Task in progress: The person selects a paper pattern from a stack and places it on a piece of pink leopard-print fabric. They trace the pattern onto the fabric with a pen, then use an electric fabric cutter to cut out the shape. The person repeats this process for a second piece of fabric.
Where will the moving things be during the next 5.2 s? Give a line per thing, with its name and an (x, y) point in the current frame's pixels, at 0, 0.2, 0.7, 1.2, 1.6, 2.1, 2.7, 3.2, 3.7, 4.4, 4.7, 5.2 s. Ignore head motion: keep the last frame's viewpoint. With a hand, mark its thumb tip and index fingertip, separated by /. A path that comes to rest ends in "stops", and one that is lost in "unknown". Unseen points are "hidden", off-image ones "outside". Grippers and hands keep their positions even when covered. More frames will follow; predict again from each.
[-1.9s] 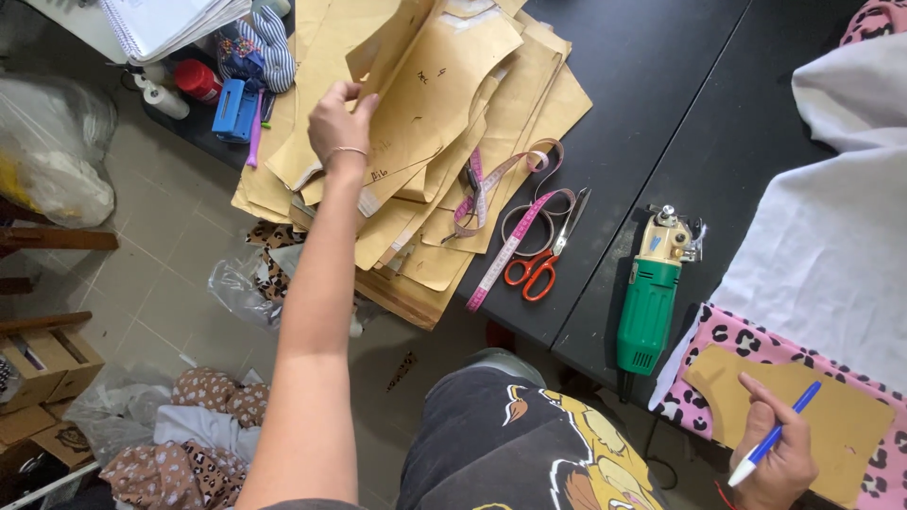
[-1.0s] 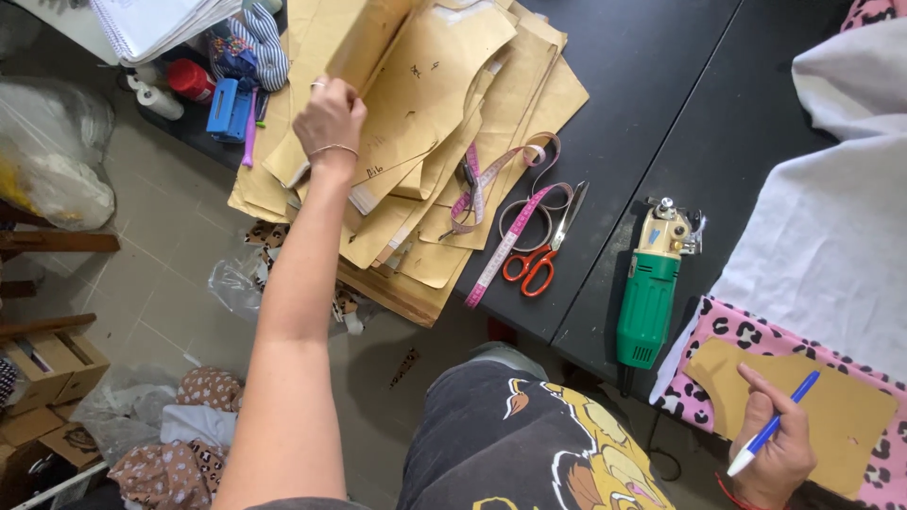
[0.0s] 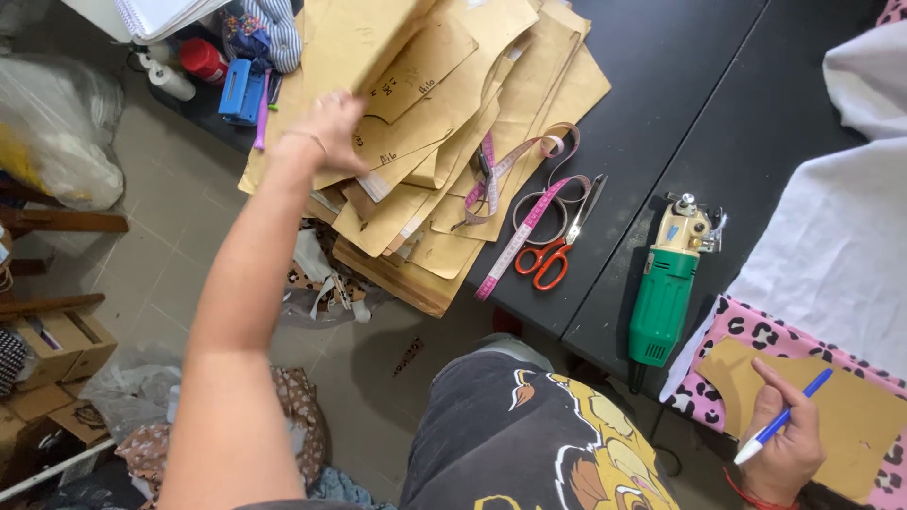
blue and white pen: (784, 417) (817, 427) outside outside outside outside (812, 394) (757, 357) (865, 374) (868, 389) (814, 355) (820, 404)
small brown paper pattern: (422, 68) (490, 103) (751, 240) (827, 419) (835, 419) (823, 415) (839, 417) stops
pink measuring tape: (522, 220) (522, 220) (522, 220) (522, 220) (522, 220) (522, 220) (522, 220) (522, 220) (522, 220) (553, 192) (699, 235) (652, 252)
left hand: (372, 175)/(366, 110) (364, 165)/(375, 137) (672, 297)/(712, 286) (791, 467)/(812, 460) (749, 419)/(782, 415) (783, 441)/(803, 428) (787, 436)/(795, 429) (781, 435)/(788, 431) (775, 444)/(784, 433) (571, 279)/(547, 261) (702, 265)/(668, 234) (542, 165)/(546, 145)
right hand: (772, 384)/(767, 369) (802, 397)/(802, 378) outside outside (906, 437)/outside (895, 434)/outside (769, 396)/(760, 383) (726, 375)/(725, 369) (799, 371)/(791, 369) (805, 351)/(793, 336) (792, 333)/(761, 337) (744, 374)/(774, 384)

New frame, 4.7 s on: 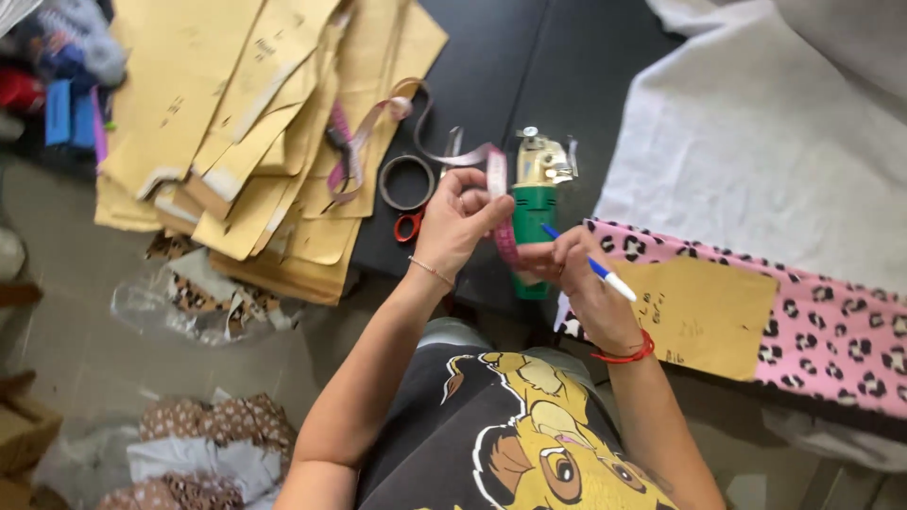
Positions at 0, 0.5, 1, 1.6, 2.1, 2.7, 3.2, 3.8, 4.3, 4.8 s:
blue and white pen: (591, 264) (623, 306) (605, 234) (559, 270) (602, 272) (865, 395) (871, 358) (835, 349) (859, 356) (855, 406)
pink measuring tape: (493, 177) (482, 205) (420, 149) (440, 218) (496, 190) (743, 332) (705, 318) (649, 306) (660, 313) (646, 312)
left hand: (510, 205)/(485, 183) (376, 142)/(371, 122) (476, 183)/(500, 195) (392, 139)/(383, 148) (495, 177)/(512, 180) (643, 307)/(643, 310) (649, 306)/(633, 303) (748, 345)/(766, 338) (760, 355)/(782, 342) (754, 362)/(805, 343)
right hand: (565, 249)/(554, 259) (563, 296)/(587, 298) (575, 204)/(567, 218) (497, 272)/(530, 271) (550, 277)/(585, 271) (792, 388)/(826, 383) (821, 356)/(847, 356) (799, 337)/(820, 345) (820, 337)/(843, 347) (832, 365)/(845, 361)

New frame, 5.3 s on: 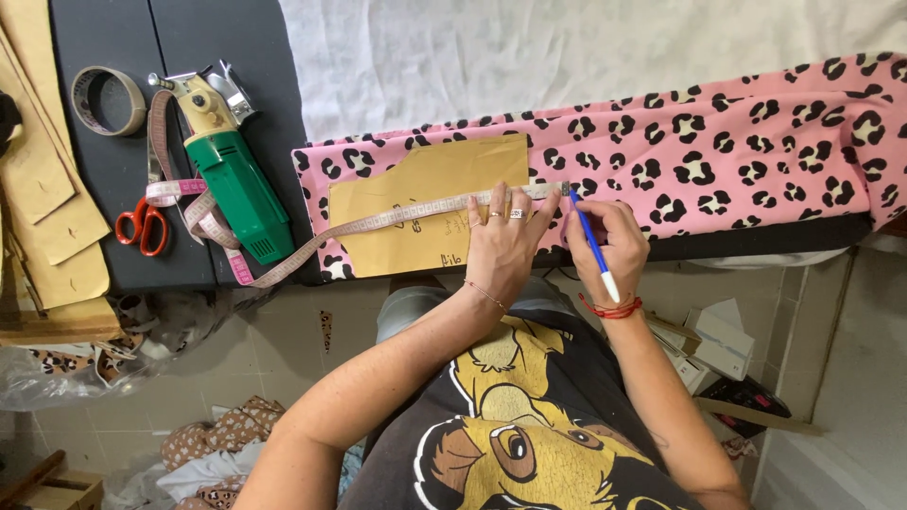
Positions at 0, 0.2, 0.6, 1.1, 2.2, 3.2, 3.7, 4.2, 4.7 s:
blue and white pen: (594, 246) (604, 250) (567, 256) (579, 253) (600, 195) (591, 184) (680, 8) (548, 54) (548, 54)
small brown paper pattern: (431, 203) (431, 203) (431, 203) (458, 204) (463, 199) (478, 210) (559, 18) (546, 16) (546, 16)
pink measuring tape: (319, 238) (316, 239) (311, 243) (301, 227) (260, 270) (229, 296) (122, 248) (91, 203) (53, 148)
green electric fabric cutter: (228, 167) (228, 167) (228, 167) (228, 167) (228, 167) (228, 167) (228, 167) (228, 167) (287, 183)
red-handled scissors: (146, 208) (146, 208) (146, 208) (146, 208) (146, 208) (146, 208) (146, 208) (146, 208) (124, 215)
left hand: (523, 235)/(556, 190) (520, 233)/(554, 191) (482, 221)/(499, 211) (433, 186)/(432, 202) (559, 253)/(564, 158) (400, 192)/(384, 152) outside outside (161, 182)/(169, 169)
right hand: (576, 209)/(577, 207) (582, 210)/(583, 211) (531, 236)/(544, 229) (557, 222)/(577, 238) (578, 151)/(585, 146) (557, 207)/(571, 210) (637, 18)/(667, 2) (207, 194)/(230, 143) (252, 220)/(284, 154)

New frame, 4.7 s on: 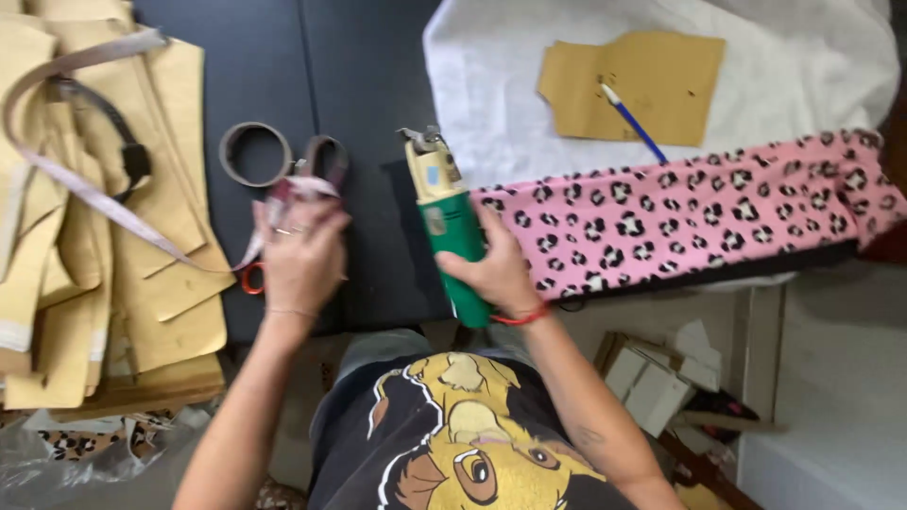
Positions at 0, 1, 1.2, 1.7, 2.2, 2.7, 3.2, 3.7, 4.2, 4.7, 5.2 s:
green electric fabric cutter: (451, 227) (714, 347) (708, 342) (712, 322) (711, 273) (706, 227) (751, 173) (726, 157) (678, 158) (635, 164) (605, 152)
left hand: (331, 228)/(345, 216) (643, 285)/(666, 269) (647, 285)/(668, 270) (643, 286)/(666, 270) (638, 287)/(661, 269) (626, 235)/(627, 219) (615, 218)/(603, 179) (615, 218)/(622, 204) (611, 222)/(618, 215) (608, 226)/(613, 220) (598, 228)/(611, 213)
right hand: (441, 260)/(464, 201) (695, 364)/(709, 338) (691, 360)/(704, 335) (686, 333)/(700, 315) (678, 290)/(693, 274) (679, 243)/(692, 227) (770, 204)/(738, 168) (749, 188)/(703, 152) (707, 187)/(661, 154) (657, 194)/(613, 158) (634, 181)/(585, 152)

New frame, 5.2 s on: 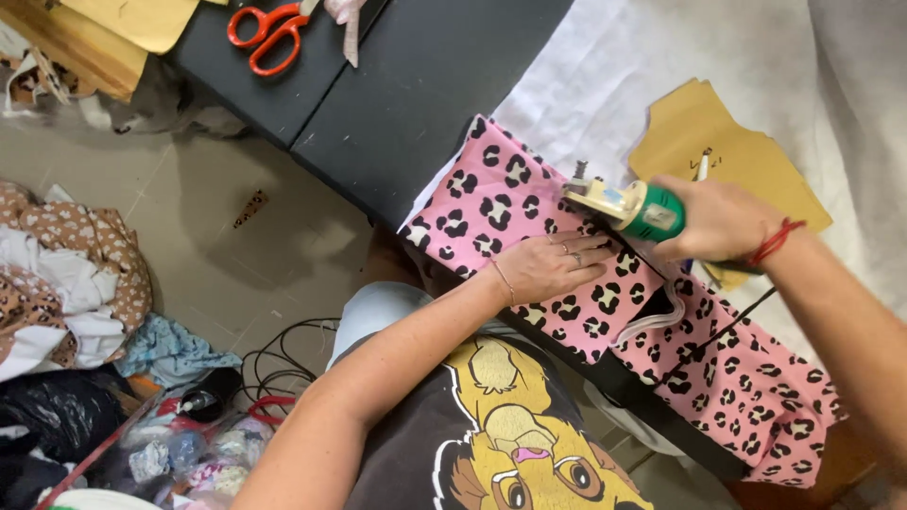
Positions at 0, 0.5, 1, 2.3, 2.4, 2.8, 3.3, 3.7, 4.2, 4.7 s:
green electric fabric cutter: (652, 213) (622, 199) (570, 198) (445, 357) (421, 357) (402, 328) (413, 317) (431, 302) (459, 277) (404, 287)
left hand: (583, 272)/(605, 269) (581, 270)/(598, 268) (585, 263)/(597, 263) (400, 204)/(415, 175) (398, 208)/(418, 171) (403, 219)/(421, 160) (403, 224)/(422, 159) (401, 226)/(418, 156) (398, 224)/(383, 180) (391, 191)/(389, 166)
right hand: (652, 257)/(636, 198) (624, 241)/(615, 200) (562, 245)/(573, 193) (413, 369)/(454, 342) (387, 371)/(426, 347) (368, 334)/(401, 332) (374, 319)/(414, 321) (388, 308)/(433, 304) (418, 294)/(461, 270) (362, 282)/(408, 289)

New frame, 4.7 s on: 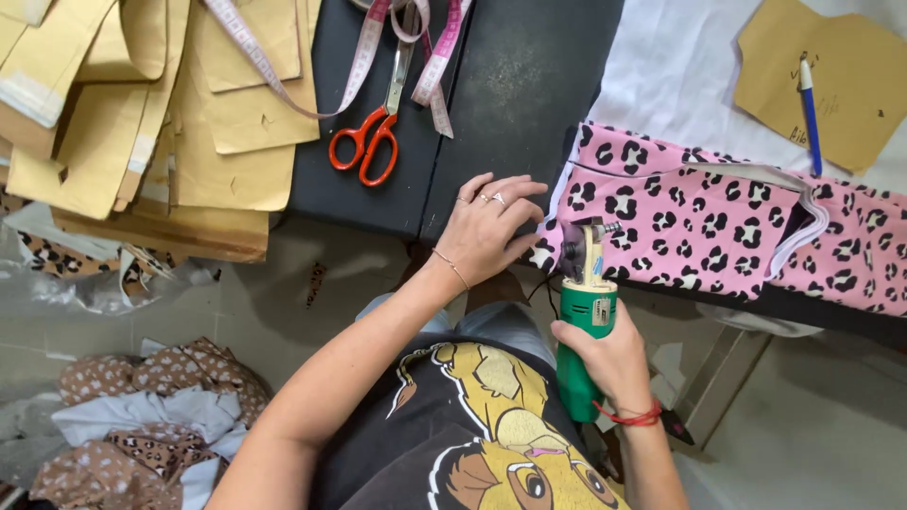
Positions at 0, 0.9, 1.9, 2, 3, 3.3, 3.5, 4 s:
green electric fabric cutter: (587, 315) (577, 271) (593, 267) (596, 307) (741, 378) (808, 351) (823, 329) (866, 281)
pink leopard-print scrap strip: hidden hidden hidden hidden (728, 176) (693, 162) (745, 165) (827, 164)
left hand: (540, 236)/(537, 217) (542, 210)/(556, 197) (539, 213)/(544, 207) (532, 214)/(541, 209) (707, 169)/(673, 164) (676, 174)/(682, 142) (734, 171)/(707, 153) (859, 177)/(788, 171)
right hand: (553, 328)/(584, 313) (532, 257)/(557, 275) (547, 279)/(578, 264) (560, 317)/(586, 296) (708, 376)/(729, 367) (780, 355)/(792, 345) (801, 333)/(808, 322) (832, 289)/(838, 277)

